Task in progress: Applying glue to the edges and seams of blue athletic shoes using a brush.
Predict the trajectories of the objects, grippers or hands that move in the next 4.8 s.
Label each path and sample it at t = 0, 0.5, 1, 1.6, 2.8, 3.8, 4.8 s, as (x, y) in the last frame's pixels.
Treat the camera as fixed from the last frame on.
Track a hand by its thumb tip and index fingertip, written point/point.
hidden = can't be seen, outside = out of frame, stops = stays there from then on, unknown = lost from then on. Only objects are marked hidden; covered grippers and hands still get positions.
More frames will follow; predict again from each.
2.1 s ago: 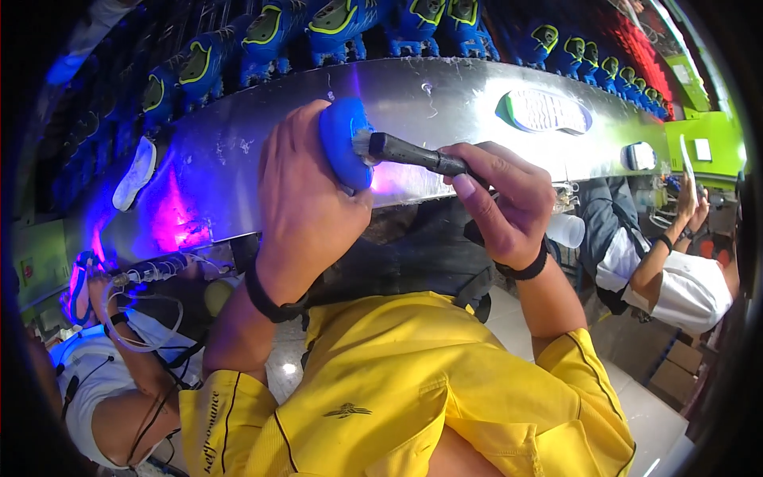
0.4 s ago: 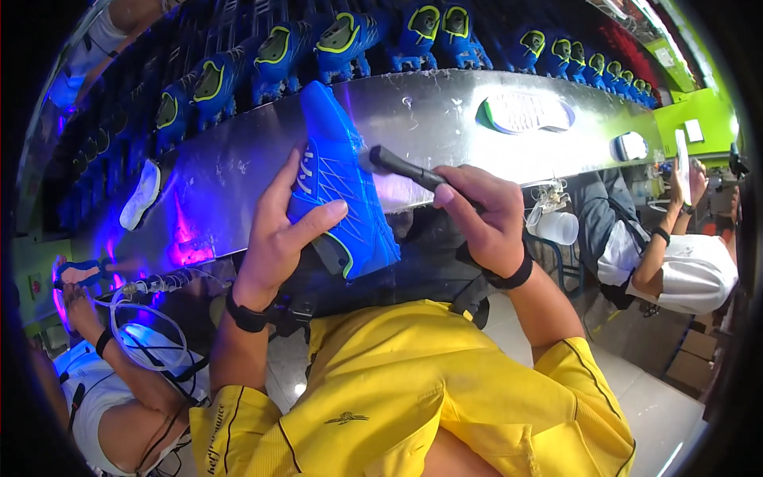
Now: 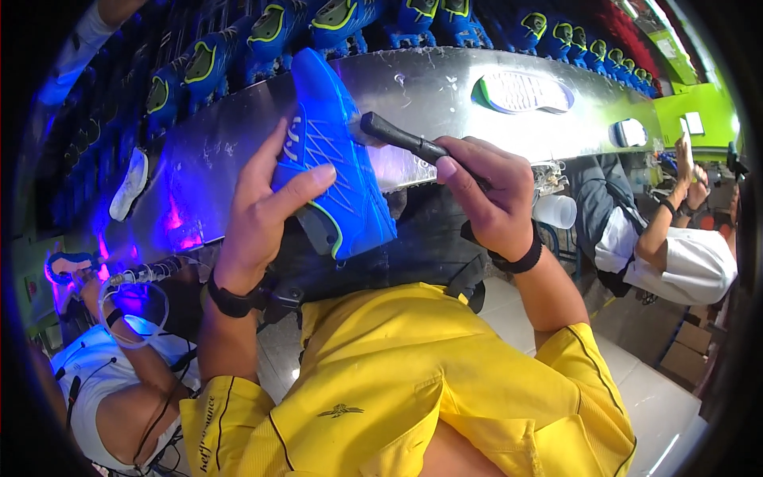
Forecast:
black-handled glue brush: (408, 141) (419, 173) (446, 118) (456, 98) (530, 121) (590, 138) (560, 139)
blue athletic shoe: (334, 161) (319, 146) (347, 137) (360, 131) (448, 121) (545, 18) (516, 20)
blue athletic shoe: (455, 14) (455, 14) (455, 14) (455, 14) (455, 14) hidden (400, 45)
left hand: (325, 166)/(318, 116) (298, 128)/(305, 102) (307, 102)/(329, 110) (307, 128)/(363, 145) (442, 129)/(473, 152) (538, 25)/outside outside/(406, 4)
right hand: (440, 164)/(435, 147) (458, 189)/(448, 173) (493, 140)/(488, 115) (504, 116)/(498, 88) (549, 139)/(545, 119) (596, 160)/(586, 152) (571, 172)/(558, 159)

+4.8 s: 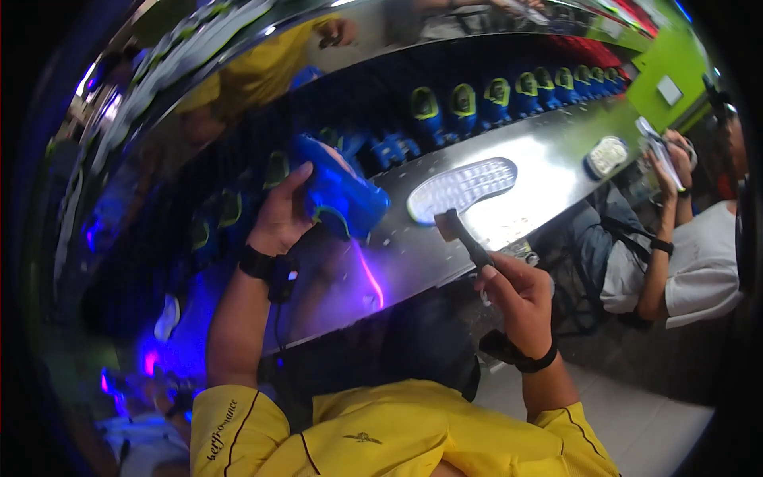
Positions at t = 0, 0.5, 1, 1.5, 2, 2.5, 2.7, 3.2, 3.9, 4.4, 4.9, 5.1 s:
black-handled glue brush: (467, 242) (341, 279) (315, 289) (320, 319) (322, 336) (326, 347) (332, 341) (325, 298) (302, 279) (316, 288) (317, 300) (317, 287)
blue athletic shoe: (340, 188) (267, 324) (267, 350) (268, 351) (271, 352) (273, 343) (277, 336) (273, 305) (249, 276) (239, 280) (266, 333) (266, 338)
left hand: (304, 164)/(319, 162) (295, 325)/(261, 289) (300, 347)/(270, 334) (295, 349)/(269, 334) (299, 346)/(267, 333) (305, 337)/(266, 315) (303, 327)/(266, 303) (290, 313)/(267, 275) (273, 294)/(251, 260) (268, 302)/(225, 255) (274, 333)/(251, 278) (284, 341)/(251, 280)
right hand: (483, 272)/(473, 260) (362, 296)/(360, 296) (329, 299)/(334, 294) (336, 326)/(338, 326) (341, 345)/(339, 343) (345, 361)/(340, 349) (355, 357)/(346, 342) (357, 307)/(344, 290) (318, 292)/(310, 279) (331, 302)/(330, 289) (339, 311)/(339, 299) (338, 301)/(340, 288)

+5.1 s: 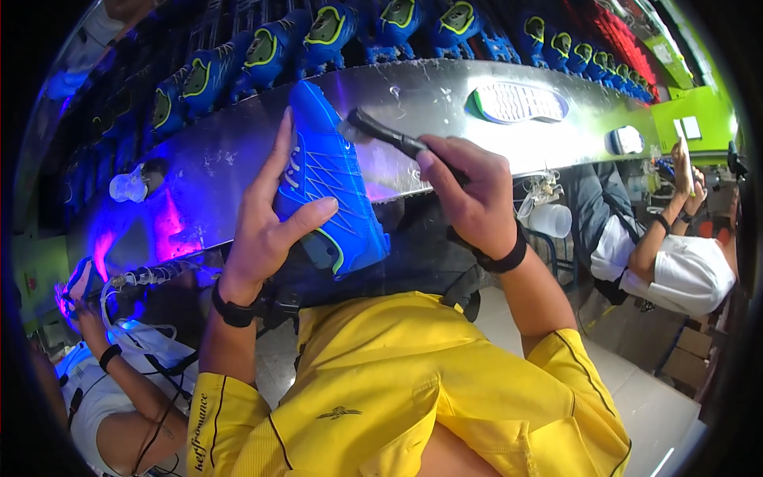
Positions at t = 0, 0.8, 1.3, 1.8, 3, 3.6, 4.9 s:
black-handled glue brush: (391, 137) (425, 192) (445, 142) (456, 124) (573, 145) (573, 171) (382, 145)
blue athletic shoe: (327, 181) (326, 167) (365, 166) (373, 158) (545, 42) (530, 46) (507, 33)
blue athletic shoe: (455, 25) (455, 25) (455, 25) (455, 25) (455, 25) hidden (287, 185)
left hand: (333, 199)/(291, 111) (298, 147)/(278, 104) (314, 132)/(338, 144) (319, 155)/(373, 179) (514, 34)/(496, 18) (540, 42)/(519, 24) (309, 200)/(277, 149)
right hand: (420, 159)/(419, 146) (463, 210)/(455, 191) (494, 162)/(487, 136) (495, 141)/(490, 114) (583, 167)/(570, 163) (581, 192)/(574, 185) (406, 167)/(402, 163)

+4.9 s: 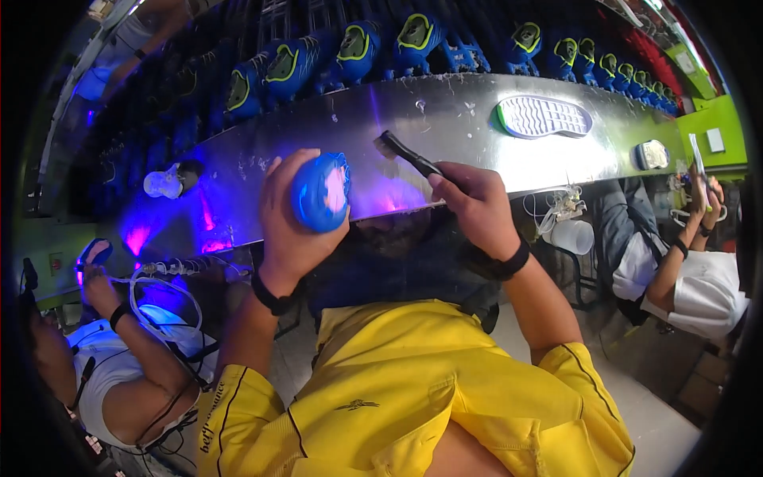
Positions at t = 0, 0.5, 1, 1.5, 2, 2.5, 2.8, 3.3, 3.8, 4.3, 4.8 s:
black-handled glue brush: (411, 157) (379, 182) (385, 223) (426, 216) (439, 161) (391, 147) (382, 170) (385, 153) (419, 158) (439, 212) (470, 168)
blue athletic shoe: (321, 191) (322, 229) (332, 229) (366, 202) (372, 156) (331, 124) (314, 124) (330, 180) (360, 198) (349, 179) (381, 175)
left hand: (341, 206)/(313, 157) (338, 232)/(315, 210) (345, 230)/(324, 202) (367, 209)/(347, 160) (355, 184)/(354, 123) (345, 160)/(329, 111) (328, 168)/(307, 103) (332, 191)/(305, 133) (358, 219)/(344, 151) (338, 177)/(328, 128) (346, 142)/(365, 152)
right hand: (433, 179)/(430, 175) (396, 195)/(396, 196) (414, 237)/(406, 240) (453, 243)/(450, 225) (475, 183)/(468, 162) (408, 167)/(404, 151) (399, 186)/(397, 172) (408, 173)/(401, 167) (445, 180)/(442, 164) (466, 228)/(460, 212) (509, 187)/(503, 163)

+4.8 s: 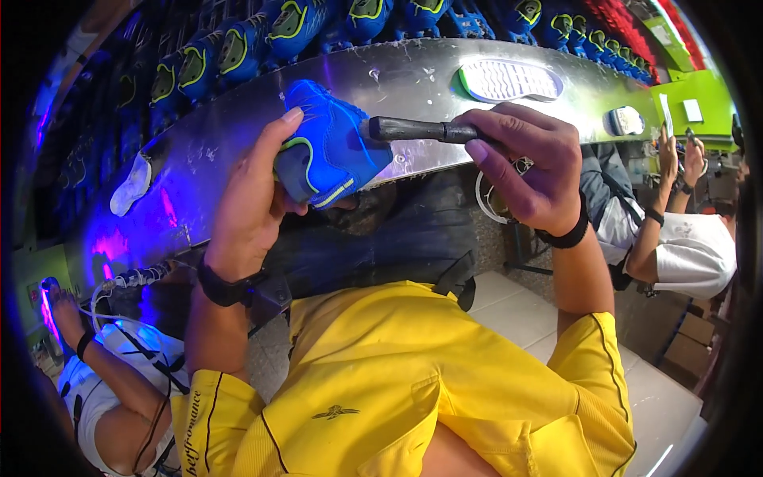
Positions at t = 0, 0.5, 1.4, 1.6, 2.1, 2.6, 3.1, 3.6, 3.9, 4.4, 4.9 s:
black-handled glue brush: (427, 130) (440, 107) (491, 96) (512, 112) (561, 120) (552, 134) (553, 129) (528, 120) (517, 136) (473, 118) (403, 116)
blue athletic shoe: (328, 145) (340, 130) (427, 102) (468, 93) outside (493, 9) stops
blue athletic shoe: (423, 11) (423, 11) (423, 11) (423, 11) (415, 10) (405, 9) (394, 8) (347, 91) (340, 126) (324, 179) (276, 106)
left hand: (290, 115)/(313, 124) (286, 120)/(341, 143) (391, 85)/(443, 124) (428, 51)/(472, 92) (508, 11)/outside outside outside (337, 112)/(359, 66) (325, 155)/(347, 108) (306, 201)/(308, 139) (295, 149)/(255, 88)
right hand: (473, 148)/(465, 123) (487, 123)/(479, 91) (511, 122)/(507, 113) (535, 128)/(525, 120) (571, 144)/(558, 143) (559, 153)/(548, 148) (562, 149)/(547, 144) (539, 146)/(524, 138) (529, 160)/(516, 153) (493, 143)/(476, 140) (423, 140)/(418, 136)

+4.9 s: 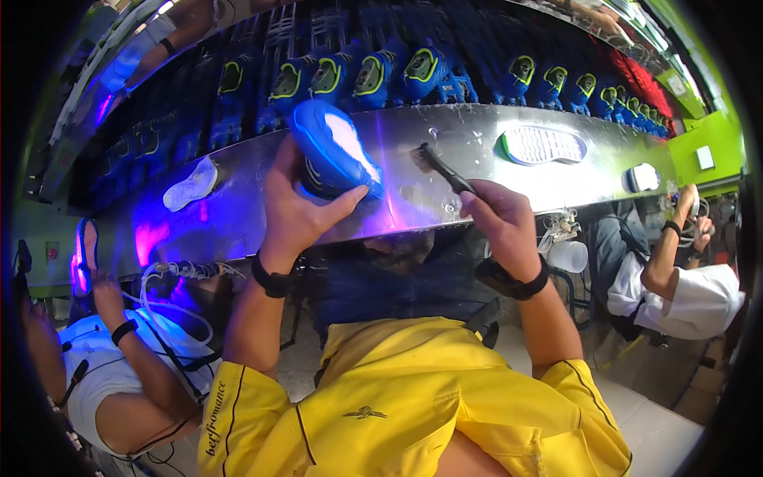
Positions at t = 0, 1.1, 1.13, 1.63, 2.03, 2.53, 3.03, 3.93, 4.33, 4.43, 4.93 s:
black-handled glue brush: (447, 174) (388, 219) (388, 221) (395, 231) (412, 237) (443, 212) (427, 164) (398, 187) (417, 164) (418, 161) (437, 177)
blue athletic shoe: (335, 151) (345, 238) (346, 239) (348, 238) (359, 232) (386, 201) (372, 170) (336, 143) (362, 191) (370, 198) (382, 203)
left hand: (358, 192)/(327, 133) (359, 251)/(339, 217) (359, 250)/(339, 217) (363, 251)/(344, 215) (368, 247)/(355, 200) (380, 217)/(374, 158) (368, 193)/(362, 139) (343, 181)/(321, 119) (368, 204)/(341, 149) (376, 205)/(348, 149) (388, 203)/(370, 159)
right hand: (463, 197)/(458, 192) (406, 232)/(404, 231) (407, 236)/(405, 234) (418, 242)/(415, 241) (433, 255)/(429, 244) (472, 235)/(469, 217) (455, 180)/(448, 161) (414, 203)/(413, 193) (438, 184)/(431, 178) (439, 184)/(434, 177) (462, 197)/(460, 183)

